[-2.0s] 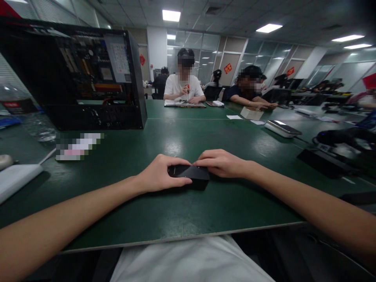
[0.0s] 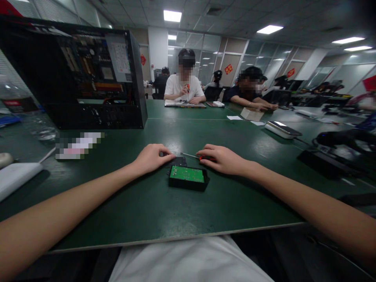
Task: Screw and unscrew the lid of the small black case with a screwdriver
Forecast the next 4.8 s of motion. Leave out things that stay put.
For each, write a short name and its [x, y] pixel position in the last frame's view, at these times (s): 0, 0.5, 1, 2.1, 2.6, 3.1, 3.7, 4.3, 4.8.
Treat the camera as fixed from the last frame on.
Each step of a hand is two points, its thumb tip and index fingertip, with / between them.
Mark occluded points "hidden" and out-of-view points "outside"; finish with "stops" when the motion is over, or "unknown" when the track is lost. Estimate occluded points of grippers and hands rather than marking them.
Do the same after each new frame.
small black case with green circuit board: [188, 178] [187, 178] [190, 180] [192, 169] [251, 119] [279, 138] [283, 141] stops
flat black case lid: [176, 161] [175, 163] [174, 160] [182, 144] [181, 139] [183, 144] [188, 154] [191, 163] [279, 117]
left hand: [176, 157]/[173, 158] [166, 169]/[166, 157] [167, 165]/[169, 156] [173, 147]/[170, 142] [171, 144]/[167, 139] [173, 146]/[170, 141] [183, 152]/[176, 148] [186, 162]/[189, 161] [186, 164]/[191, 156]
right hand: [201, 162]/[196, 156] [200, 192]/[191, 163] [198, 186]/[190, 169] [202, 175]/[196, 159] [250, 127]/[255, 123] [279, 138]/[291, 138] [263, 122]/[265, 123] [197, 166]/[196, 167] [271, 119]/[272, 117]

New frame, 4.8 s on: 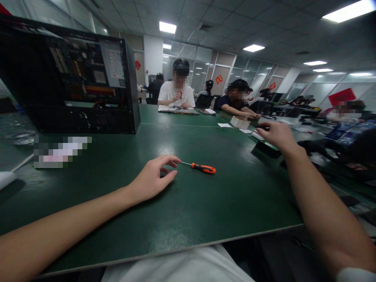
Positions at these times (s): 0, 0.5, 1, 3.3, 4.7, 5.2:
flat black case lid: [264, 127] [268, 139] [268, 142] [268, 143] [272, 146] [272, 146]
left hand: [178, 172]/[183, 164] [179, 180]/[183, 183] stops
right hand: [257, 129]/[258, 127] [270, 140]/[272, 139] [265, 143]/[269, 142] [268, 141]/[270, 140] [291, 149]/[304, 155] [298, 169]/[309, 174]

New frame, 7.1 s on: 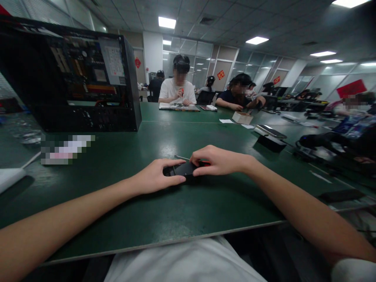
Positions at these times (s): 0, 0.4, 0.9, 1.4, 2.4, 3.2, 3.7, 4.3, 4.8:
orange and black screwdriver: [199, 163] [200, 162] [203, 145] [212, 140] [211, 142] [198, 138] [204, 141] [200, 140] [194, 145]
right hand: [193, 175]/[198, 170] [202, 166]/[204, 165] [201, 144]/[203, 143] [219, 124]/[216, 127] [217, 126]/[215, 128] [194, 136]/[198, 134] [204, 140]/[202, 145] [200, 137]/[194, 144] [192, 145]/[189, 151]

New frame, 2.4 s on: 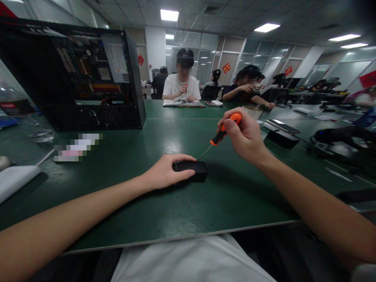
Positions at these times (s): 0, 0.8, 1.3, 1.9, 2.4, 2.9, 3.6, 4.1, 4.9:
orange and black screwdriver: [217, 138] [204, 134] [211, 137] [207, 135] [200, 141] [197, 139] [195, 143] stops
left hand: [195, 173]/[196, 163] [194, 173]/[196, 162] [192, 177]/[193, 161] [191, 177]/[192, 165] [191, 177]/[192, 165] [191, 170]/[193, 163] [190, 169]/[192, 172] stops
right hand: [224, 121]/[222, 124] [199, 132]/[204, 130] [211, 136]/[208, 141] [207, 133]/[200, 140] [198, 141]/[194, 147] [188, 134]/[190, 139] [192, 147]/[179, 144] [187, 142]/[182, 142] [194, 138]/[181, 148]

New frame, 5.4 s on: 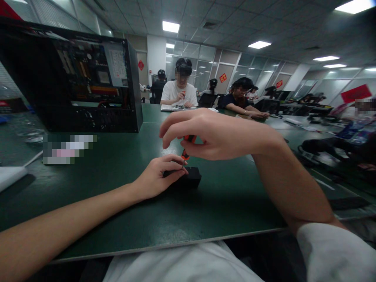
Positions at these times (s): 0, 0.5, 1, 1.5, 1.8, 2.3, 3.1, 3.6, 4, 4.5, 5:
orange and black screwdriver: [186, 152] [189, 153] [196, 166] [211, 166] [210, 169] [209, 169] [209, 169] [211, 168] [213, 166] [209, 163] [203, 170]
small black case with green circuit board: [186, 179] [185, 180] [179, 177] stops
flat black case lid: [186, 172] [186, 172] [179, 172] [179, 174] [179, 176] [179, 177] [179, 175] [179, 174] [178, 174] [180, 175] [179, 171]
left hand: [184, 172]/[188, 176] [183, 173]/[185, 178] [186, 186]/[183, 177] [189, 184]/[191, 173] [190, 185]/[193, 176] [190, 184]/[193, 178] [189, 185]/[193, 175] [189, 185]/[190, 171] [189, 187]/[189, 173] [189, 187]/[187, 174] [184, 182]/[186, 170]
right hand: [183, 144]/[169, 153] [186, 154]/[179, 159] [197, 171]/[185, 176] [220, 171]/[205, 169] [218, 175]/[204, 176] [217, 176]/[204, 174] [218, 175]/[204, 174] [218, 175]/[204, 173] [211, 176]/[202, 172] [201, 172]/[210, 166] [197, 177]/[205, 175]

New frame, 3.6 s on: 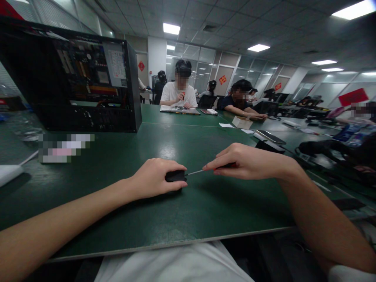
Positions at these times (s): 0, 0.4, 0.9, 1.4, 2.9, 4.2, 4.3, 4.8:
orange and black screwdriver: [207, 168] [210, 167] [206, 164] [200, 170] [199, 160] stops
small black case with green circuit board: [176, 178] [176, 179] [176, 179] [174, 179] [177, 176] [172, 173] [173, 174] [229, 145]
flat black case lid: [176, 174] [175, 175] [177, 175] [176, 172] [177, 165] [167, 161] [167, 161] [173, 173]
left hand: [186, 186]/[187, 172] [185, 188]/[186, 173] [186, 187]/[184, 174] [180, 182]/[183, 170] [178, 176]/[178, 163] [163, 159]/[162, 160] [163, 157]/[163, 159] [172, 166]/[173, 168]
right hand: [214, 175]/[201, 174] [207, 176]/[199, 173] [198, 173]/[207, 167] [194, 177]/[202, 176] [200, 166]/[198, 163] [177, 184]/[171, 164] [178, 183]/[170, 166] [230, 152]/[227, 137]

